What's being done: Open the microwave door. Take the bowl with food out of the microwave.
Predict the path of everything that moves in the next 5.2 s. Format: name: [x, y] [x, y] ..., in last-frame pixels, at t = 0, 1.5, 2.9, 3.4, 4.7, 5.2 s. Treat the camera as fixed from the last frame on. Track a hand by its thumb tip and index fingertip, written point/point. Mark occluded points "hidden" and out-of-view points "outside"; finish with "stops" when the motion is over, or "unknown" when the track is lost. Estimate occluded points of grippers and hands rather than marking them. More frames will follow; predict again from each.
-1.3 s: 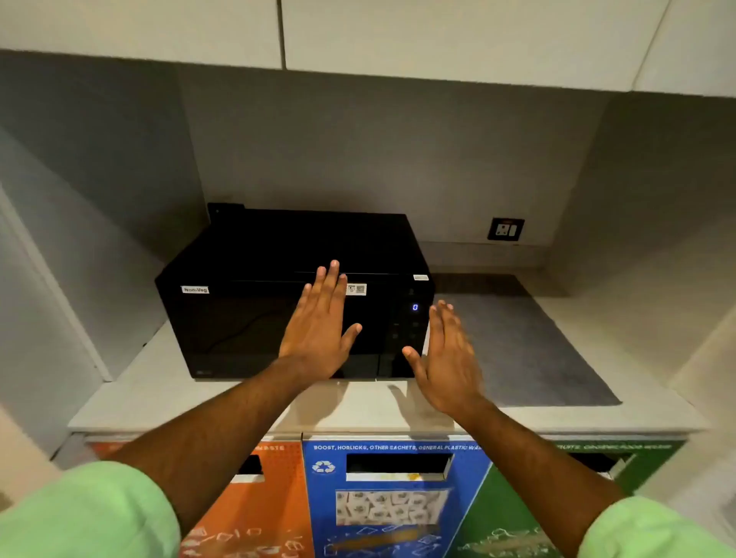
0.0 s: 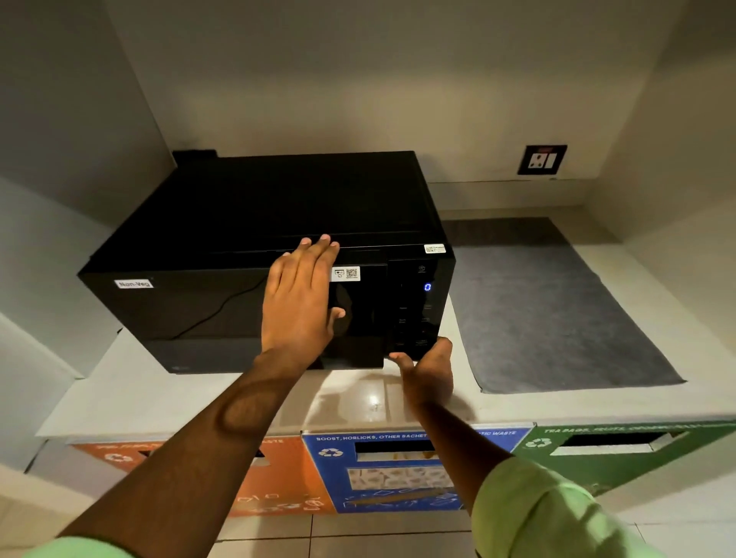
black microwave door: [244, 320] [188, 436] [95, 390] stops
small glass bowl of yellow food: hidden [274, 290] [274, 290] [274, 290] [286, 278] [289, 300]
left hand: [338, 312]/[326, 245] [141, 395]/[98, 355] [176, 454]/[112, 396] [223, 338]/[216, 331] [258, 262]/[273, 253] [262, 286]/[275, 274]
right hand: [393, 351]/[426, 344] [426, 247]/[434, 255] [332, 357]/[351, 361] [290, 309]/[312, 297] [302, 257]/[294, 251] [311, 274]/[297, 268]

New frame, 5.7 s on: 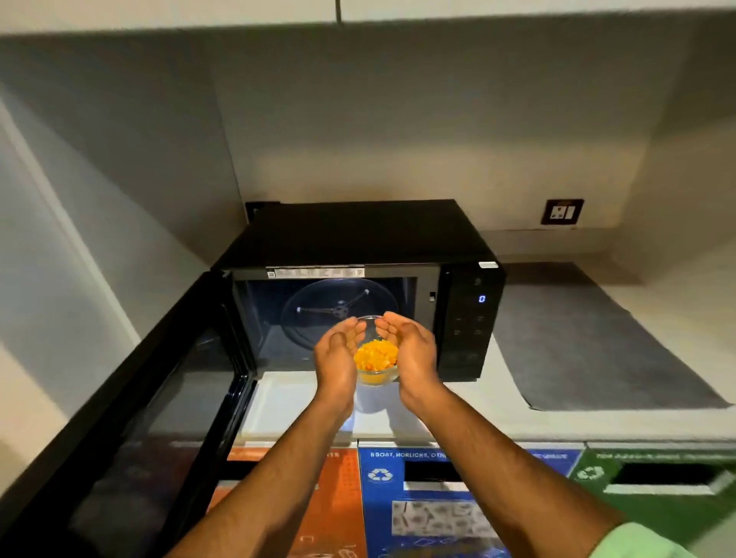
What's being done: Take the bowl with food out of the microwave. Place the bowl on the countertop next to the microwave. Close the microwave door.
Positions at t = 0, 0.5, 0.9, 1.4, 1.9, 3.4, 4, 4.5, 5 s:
black microwave door: [136, 426] [136, 426] [136, 426] [136, 426] [136, 426] [136, 426] [136, 426] [136, 426] [173, 432]
small glass bowl of yellow food: [376, 354] [458, 388] [560, 384] [616, 356] [601, 331] [588, 333] stops
left hand: [344, 333]/[358, 322] [420, 358]/[437, 342] [519, 357]/[530, 340] [580, 330]/[588, 321] [600, 321]/[589, 318] [576, 329]/[550, 330] [579, 380]/[524, 349] [290, 333]/[250, 294] [134, 354]/[118, 339]
right hand: [398, 325]/[384, 315] [496, 350]/[473, 335] [590, 348]/[559, 335] [629, 332]/[616, 325] [625, 327]/[617, 321] [630, 354]/[630, 358] [586, 367]/[573, 357] [464, 308]/[466, 278] [446, 289]/[446, 264]

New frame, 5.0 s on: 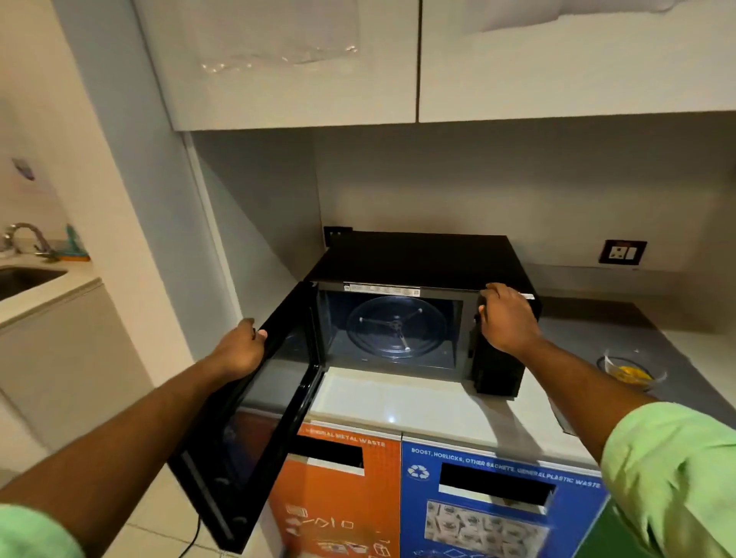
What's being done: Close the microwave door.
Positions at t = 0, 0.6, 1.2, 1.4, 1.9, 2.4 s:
black microwave door: [255, 405] [306, 413] [375, 369] [373, 357] [370, 349] [367, 348]
left hand: [260, 332]/[248, 322] [302, 343]/[316, 355] [390, 312]/[400, 311] [401, 303]/[409, 302] [405, 291]/[404, 293] [402, 287]/[397, 296]
right hand: [485, 312]/[486, 292] [520, 323]/[502, 289] [515, 321]/[498, 289] [509, 316]/[497, 288] [496, 302]/[499, 286] [494, 298]/[499, 285]

